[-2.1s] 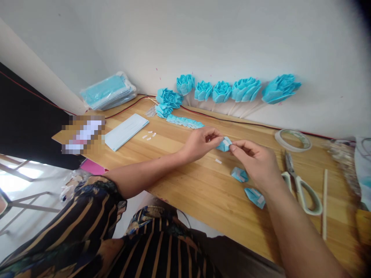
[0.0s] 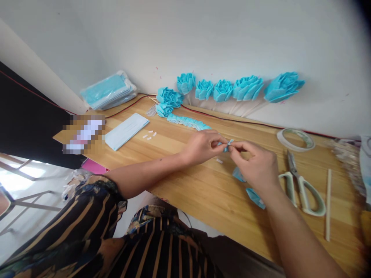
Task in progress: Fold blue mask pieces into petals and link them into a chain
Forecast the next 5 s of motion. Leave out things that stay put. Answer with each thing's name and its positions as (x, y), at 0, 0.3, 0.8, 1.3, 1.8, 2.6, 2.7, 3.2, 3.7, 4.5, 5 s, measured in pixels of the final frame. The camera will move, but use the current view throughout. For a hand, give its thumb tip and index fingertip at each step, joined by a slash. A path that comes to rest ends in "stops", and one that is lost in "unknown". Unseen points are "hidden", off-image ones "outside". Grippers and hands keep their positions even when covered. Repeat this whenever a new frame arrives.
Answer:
folded blue mask petal: (227, 145) (227, 144) (233, 140) (231, 141) (236, 137) (231, 141) (227, 143) (227, 144) (221, 148) (228, 141) (255, 133)
small white tape backing scrap: (219, 161) (219, 161) (219, 161) (219, 161) (220, 161) (161, 144) (161, 144) (161, 144) hidden hidden hidden
left hand: (226, 144)/(225, 147) (223, 141)/(222, 143) (178, 110)/(178, 115) (154, 129)/(157, 125) (218, 160)/(218, 160) (151, 134)/(157, 136) (160, 132)/(167, 130) (176, 182)/(181, 155) (179, 149)/(187, 138) (224, 136)/(222, 142) (214, 146)/(222, 144)
right hand: (232, 148)/(227, 149) (234, 147)/(230, 148) (238, 143)/(236, 142) (238, 144)/(236, 142) (243, 141)/(239, 140) (237, 144)/(234, 142) (235, 145)/(231, 143) (234, 147)/(230, 144) (230, 148)/(225, 145) (237, 142)/(233, 143) (263, 132)/(262, 132)

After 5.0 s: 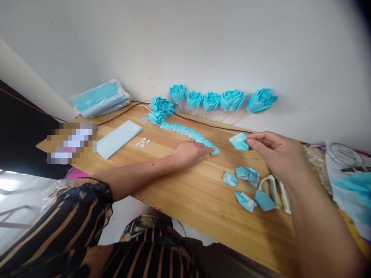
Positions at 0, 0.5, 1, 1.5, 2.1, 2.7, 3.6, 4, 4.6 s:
folded blue mask petal: (239, 141) (226, 159) (220, 158) (219, 157) (218, 157) (217, 156) (217, 157) (217, 157) (217, 153)
left hand: (204, 153)/(212, 151) (204, 157)/(204, 158) (205, 157)/(204, 158) (205, 157)/(204, 158) (205, 156)/(204, 158) (203, 155)/(208, 157) (205, 157)/(209, 158) (204, 157)/(208, 159) (200, 144)/(206, 145)
right hand: (246, 140)/(245, 140) (225, 151)/(223, 155) (220, 150)/(218, 155) (218, 150)/(216, 154) (218, 150)/(217, 154) (217, 150)/(215, 156) (222, 153)/(214, 156) (229, 149)/(219, 151) (210, 156)/(212, 138)

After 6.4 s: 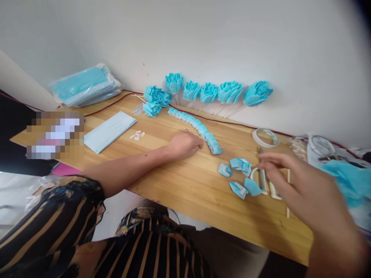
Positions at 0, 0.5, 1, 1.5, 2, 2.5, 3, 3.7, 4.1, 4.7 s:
folded blue mask petal: (239, 164) (238, 161) (220, 142) (213, 144) (212, 147) (212, 146) (211, 145) (210, 145) stops
left hand: (196, 145)/(199, 150) (198, 145)/(205, 150) (211, 143)/(208, 153) (213, 143)/(205, 147) (216, 149)/(208, 152) (212, 145)/(207, 148) (212, 141)/(205, 149) (211, 150)/(205, 151) (209, 146)/(200, 147) (209, 150)/(203, 152)
right hand: (266, 172)/(257, 167) (239, 159)/(231, 156) (228, 137)/(225, 131) (224, 144)/(219, 137) (211, 150)/(212, 138) (214, 147)/(214, 139) (217, 146)/(215, 140) (213, 148)/(213, 153) (215, 148)/(214, 149) (212, 151)/(208, 151)

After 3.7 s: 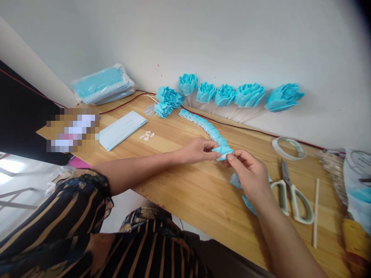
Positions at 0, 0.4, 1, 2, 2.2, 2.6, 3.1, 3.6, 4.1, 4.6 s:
left hand: (224, 158)/(217, 158) (221, 152)/(211, 153) (221, 157)/(214, 158) (223, 156)/(219, 157) (227, 153)/(213, 154) (228, 153)/(216, 154) (223, 151)/(225, 143) (223, 156)/(223, 156) (222, 157)/(219, 156) (223, 158)/(215, 158)
right hand: (226, 155)/(226, 160) (228, 156)/(227, 156) (225, 158)/(220, 158) (227, 157)/(223, 157) (232, 154)/(225, 152) (226, 157)/(224, 156) (225, 157)/(225, 160) (223, 159)/(224, 163) stops

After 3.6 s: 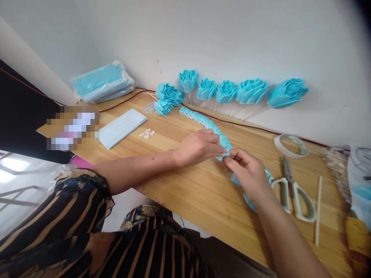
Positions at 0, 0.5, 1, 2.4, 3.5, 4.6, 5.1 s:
folded blue mask petal: (224, 150) (225, 150) (225, 151) (222, 150) (230, 147) stops
left hand: (224, 154)/(224, 154) (222, 155)/(219, 154) (224, 156)/(215, 156) (207, 125)/(205, 131) (221, 142)/(217, 149) (224, 151)/(223, 152) (225, 154)/(223, 151)
right hand: (224, 157)/(225, 161) (223, 157)/(225, 161) (223, 158)/(225, 162) (226, 157)/(229, 162) (232, 151)/(232, 154) (227, 153)/(232, 163) (225, 155)/(232, 165)

